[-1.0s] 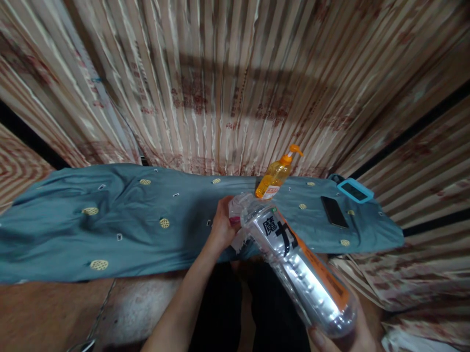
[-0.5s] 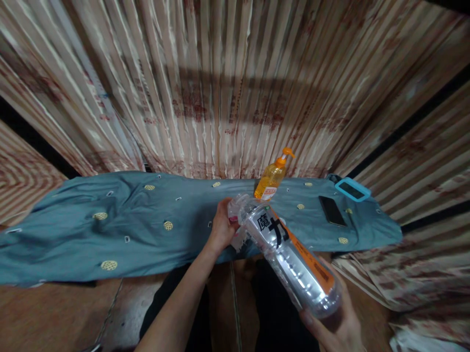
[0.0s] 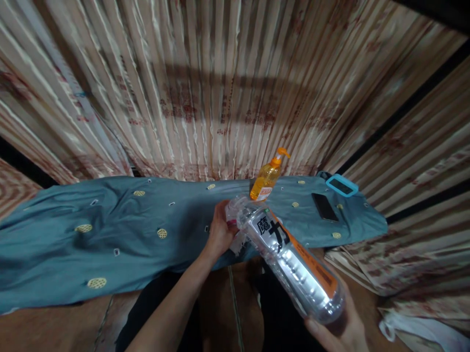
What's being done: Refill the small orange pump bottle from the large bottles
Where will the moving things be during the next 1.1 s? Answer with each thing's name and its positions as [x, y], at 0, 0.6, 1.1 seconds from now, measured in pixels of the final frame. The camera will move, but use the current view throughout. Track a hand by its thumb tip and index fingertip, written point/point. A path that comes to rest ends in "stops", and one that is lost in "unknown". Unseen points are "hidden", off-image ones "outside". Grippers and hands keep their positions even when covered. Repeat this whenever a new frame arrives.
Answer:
right hand: [304, 308]/[323, 265] [313, 323]/[316, 266] [315, 320]/[322, 264]

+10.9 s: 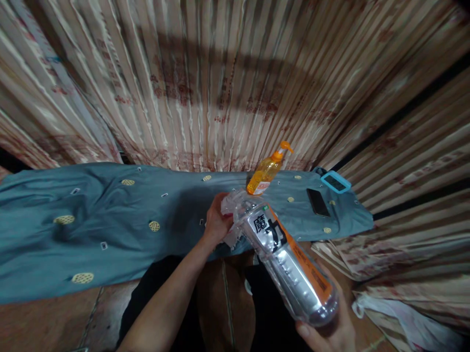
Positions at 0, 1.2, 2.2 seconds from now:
right hand: [299, 310]/[317, 267] [298, 322]/[319, 273] [296, 321]/[319, 275]

